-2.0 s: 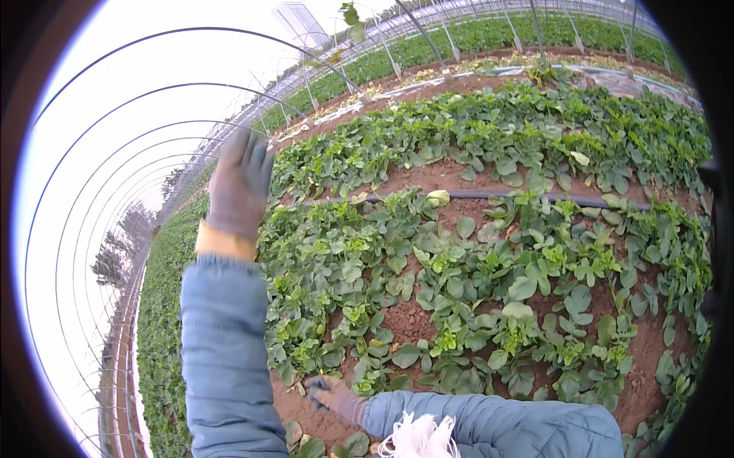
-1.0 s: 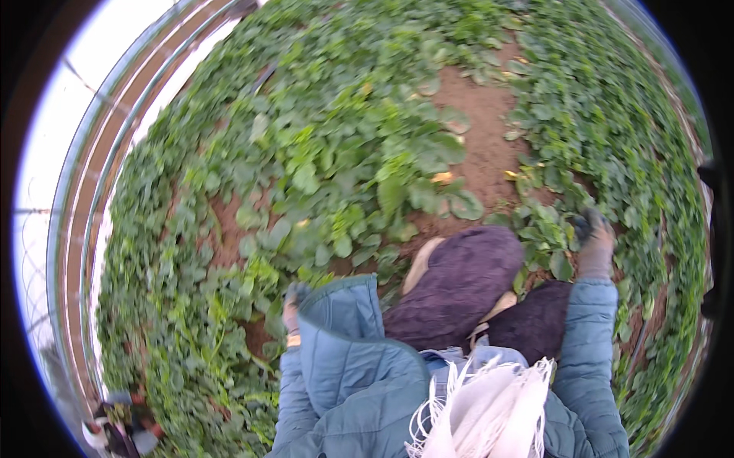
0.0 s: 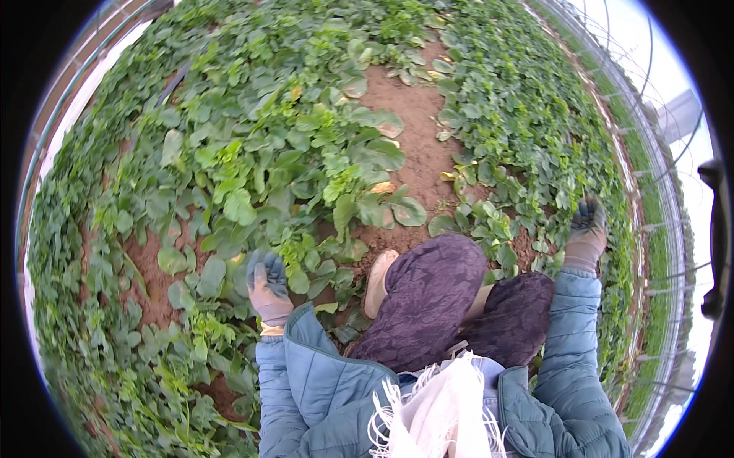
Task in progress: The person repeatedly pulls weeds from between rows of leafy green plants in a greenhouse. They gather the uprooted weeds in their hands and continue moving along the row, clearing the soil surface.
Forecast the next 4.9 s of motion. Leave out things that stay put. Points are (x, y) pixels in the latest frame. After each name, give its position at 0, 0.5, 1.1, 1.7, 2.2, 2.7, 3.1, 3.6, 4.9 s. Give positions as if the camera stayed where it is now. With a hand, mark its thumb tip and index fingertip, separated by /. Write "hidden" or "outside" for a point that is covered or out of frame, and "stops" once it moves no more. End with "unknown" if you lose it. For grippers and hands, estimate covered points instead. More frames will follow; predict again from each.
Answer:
left hand: (257, 268)/(256, 256) (254, 300)/(255, 293) (310, 285)/(313, 284) (328, 268)/(331, 271) (323, 263)/(326, 265) (309, 304)/(315, 302) (324, 314)/(324, 310) (338, 311)/(331, 298) (343, 275)/(331, 271)
right hand: (600, 207)/(594, 201) (576, 212)/(569, 205) (568, 176)/(560, 170) (493, 127)/(487, 129) (507, 126)/(501, 126) (567, 133)/(559, 127) (553, 123)/(544, 114) (528, 139)/(521, 135) (521, 144)/(513, 141)

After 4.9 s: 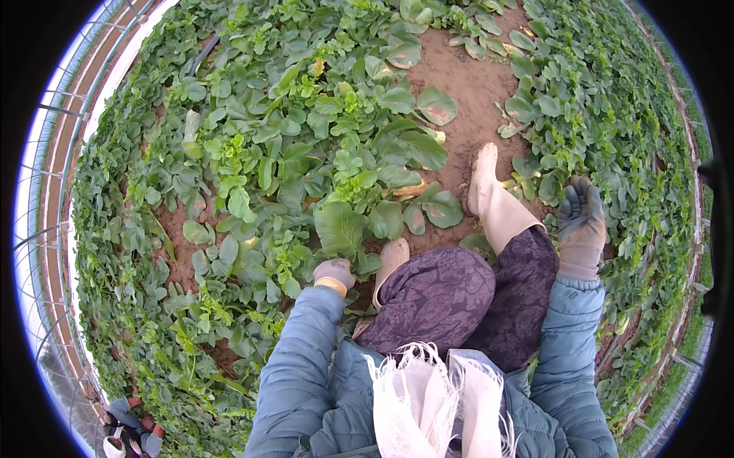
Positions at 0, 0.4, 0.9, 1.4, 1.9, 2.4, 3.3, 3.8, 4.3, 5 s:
left hand: (352, 276)/(343, 267) (363, 279)/(344, 260) (305, 269)/(302, 259) (276, 271)/(274, 276) (265, 291)/(264, 288) (259, 286)/(256, 283) (255, 258)/(251, 257) (221, 288)/(218, 287) (213, 281)/(208, 284) (180, 268)/(180, 281)
right hand: (594, 192)/(584, 181) (592, 187)/(581, 176) (581, 168)/(572, 158) (604, 154)/(596, 144) (605, 148)/(598, 141) (607, 155)/(598, 147) (603, 154)/(598, 150) (601, 161)/(596, 154) stops

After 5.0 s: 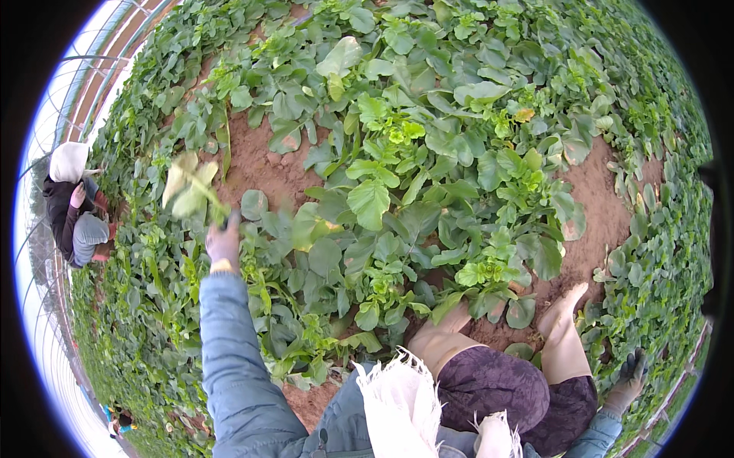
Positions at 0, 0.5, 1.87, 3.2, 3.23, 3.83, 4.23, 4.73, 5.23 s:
bunch of green and yellowed leaves: (193, 189) (499, 154) (592, 266) (577, 213) (576, 208) (539, 220) (550, 239) (558, 242) (550, 238)
left hand: (236, 210)/(224, 219) (507, 239)/(490, 241) (329, 205)/(325, 197) (394, 109)/(395, 89) (421, 132)/(423, 104) (412, 279)/(418, 257) (317, 297)/(305, 289) (317, 286)/(308, 271) (302, 280)/(306, 261)
right hand: (643, 362)/(642, 352) (628, 314)/(622, 270) (597, 253)/(593, 230) (555, 239)/(556, 204) (546, 242)/(551, 202) (525, 245)/(534, 223) (543, 254)/(557, 229) (548, 256)/(561, 230) (540, 253)/(554, 226)

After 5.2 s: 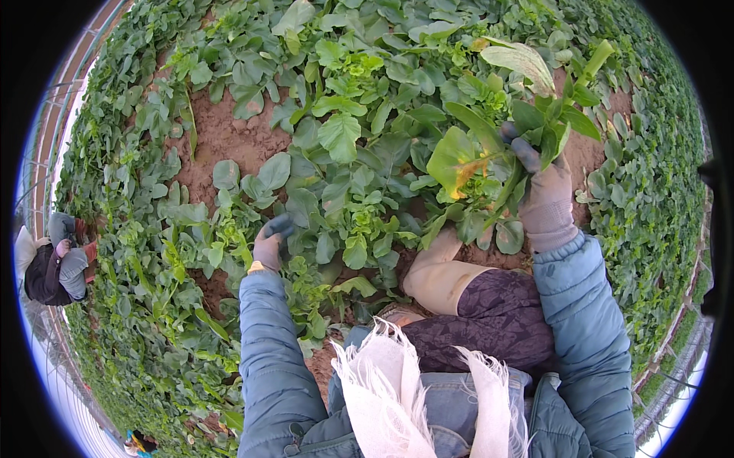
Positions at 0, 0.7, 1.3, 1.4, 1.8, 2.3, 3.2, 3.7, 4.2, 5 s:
bunch of green and yellowed leaves: (523, 131) (522, 128) (523, 126) (522, 124) (527, 125) (532, 127) (540, 124) (469, 94) (552, 141) (621, 240)
left hand: (284, 238)/(285, 219) (309, 255)/(291, 250) (290, 257)/(275, 249) (294, 254)/(281, 249) (290, 258)/(290, 258) (277, 237)/(264, 231) (226, 176)/(212, 180) (462, 151)/(459, 102) (325, 233)/(331, 223) (327, 250)/(320, 252)
right hand: (516, 145)/(524, 121) (515, 145)/(520, 122) (515, 142)/(520, 117) (515, 141)/(520, 115) (520, 141)/(526, 116) (525, 143)/(531, 119) (522, 147)/(525, 117) (435, 155)/(449, 109) (557, 137)/(563, 112) (645, 253)/(643, 239)

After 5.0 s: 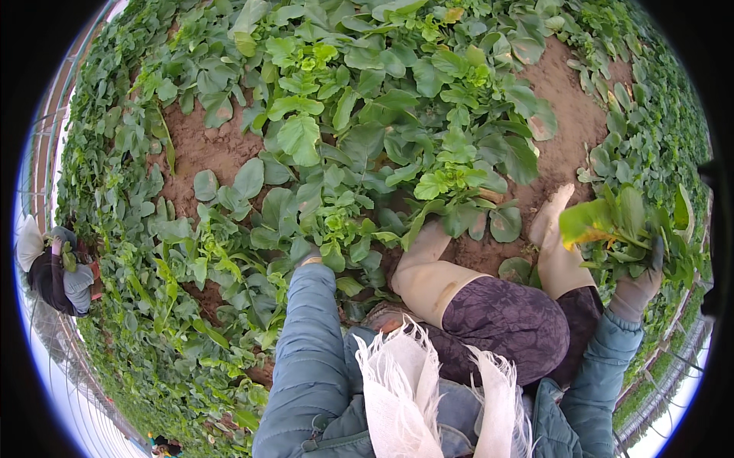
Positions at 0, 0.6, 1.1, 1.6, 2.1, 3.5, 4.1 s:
bunch of green and yellowed leaves: (628, 229) (619, 222) (614, 223) (612, 224) (624, 232) (658, 234) (659, 245)
left hand: (316, 249)/(309, 251) (305, 239)/(298, 239) (294, 208)/(285, 206) (313, 234)/(303, 230) (311, 246)/(304, 244) (492, 163)/(490, 156) (435, 182)/(432, 180)
right hand: (655, 246)/(652, 229) (643, 237)/(641, 219) (635, 236)/(637, 219) (630, 234)/(632, 215) (637, 237)/(639, 220) (672, 227)/(671, 224) (667, 248)/(667, 235)

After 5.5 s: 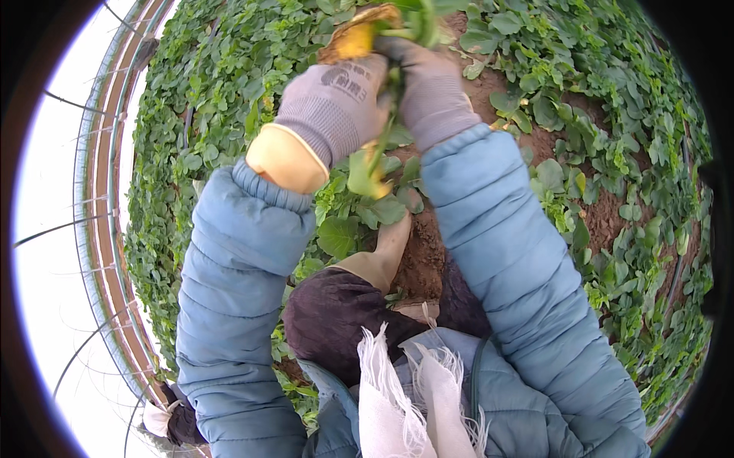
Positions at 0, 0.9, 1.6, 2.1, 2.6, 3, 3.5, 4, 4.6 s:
bunch of green and yellowed leaves: (396, 57) (459, 91) (459, 93) (454, 97) (429, 87) (368, 72) (367, 74) (417, 92) (417, 98)
withered yellow-brown leaf: (358, 34) (515, 58) (509, 66) (502, 68) (472, 70) (449, 96) (454, 88) (459, 81) (460, 80)
green leafy stalk with a yellow tip: hidden hidden hidden (295, 235) (206, 197) (311, 99) hidden hidden hidden
left hand: (381, 95)/(369, 68) (275, 215)/(272, 225) (258, 205)/(267, 216) (250, 214)/(257, 214) (203, 209)/(191, 196) (327, 87)/(320, 67) (341, 120)/(330, 88) (316, 242)/(319, 230) (293, 244)/(288, 241)
right hand: (381, 40)/(395, 33) (500, 63)/(486, 59) (496, 68)/(477, 66) (486, 71)/(471, 68) (451, 67)/(442, 62) (416, 49)/(397, 59) (403, 96)/(401, 71) (426, 69)/(417, 63) (424, 65)/(418, 62)

